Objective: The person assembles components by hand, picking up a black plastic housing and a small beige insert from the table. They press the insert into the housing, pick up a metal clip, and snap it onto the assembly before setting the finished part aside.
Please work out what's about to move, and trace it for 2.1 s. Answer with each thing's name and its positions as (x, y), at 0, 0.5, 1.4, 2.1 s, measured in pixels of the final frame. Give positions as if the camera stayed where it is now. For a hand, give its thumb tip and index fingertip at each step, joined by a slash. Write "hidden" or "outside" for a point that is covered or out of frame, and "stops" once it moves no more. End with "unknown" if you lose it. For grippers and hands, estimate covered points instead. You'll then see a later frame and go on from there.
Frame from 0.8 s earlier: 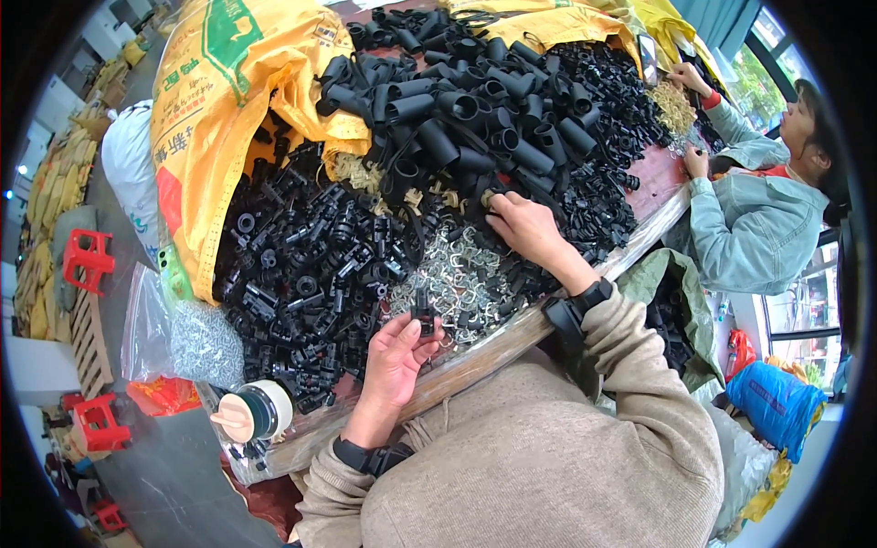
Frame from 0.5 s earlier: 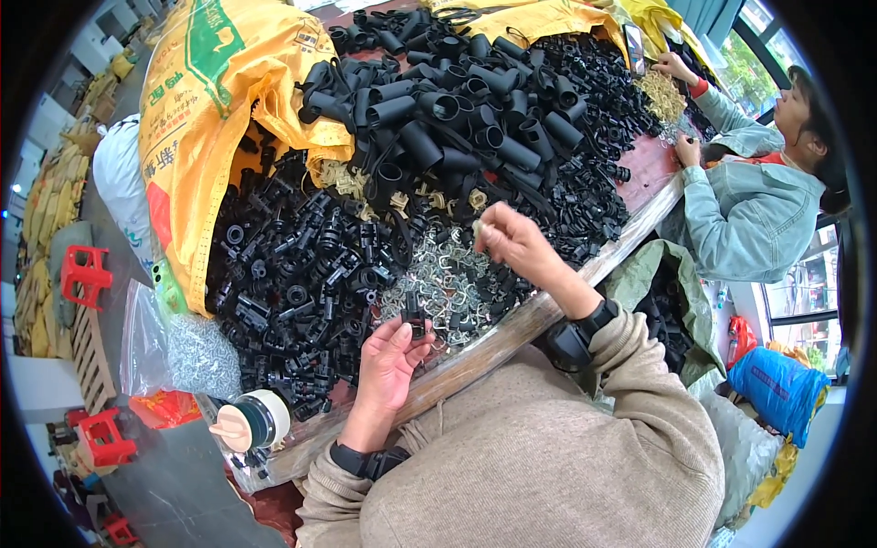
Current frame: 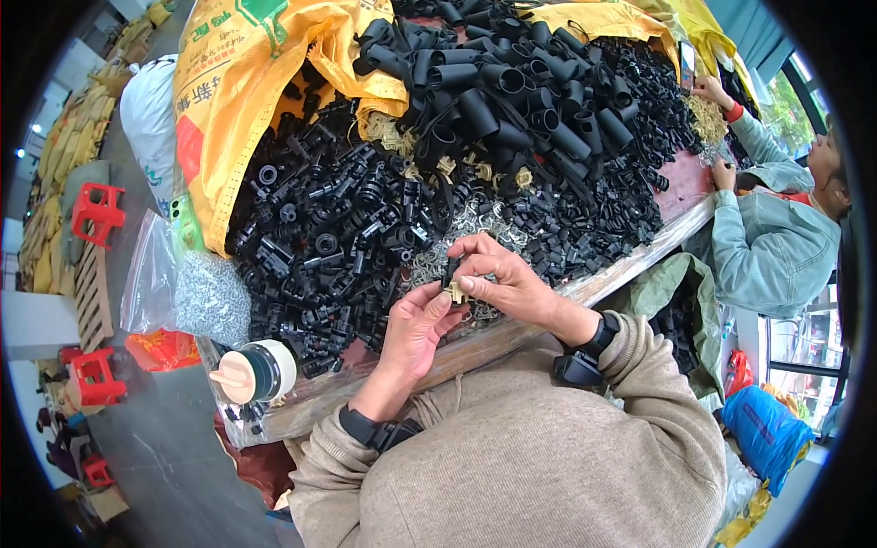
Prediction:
right hand: (461, 290)/(460, 285) (458, 287)/(467, 280) (542, 208)/(546, 202) (525, 230)/(516, 217)

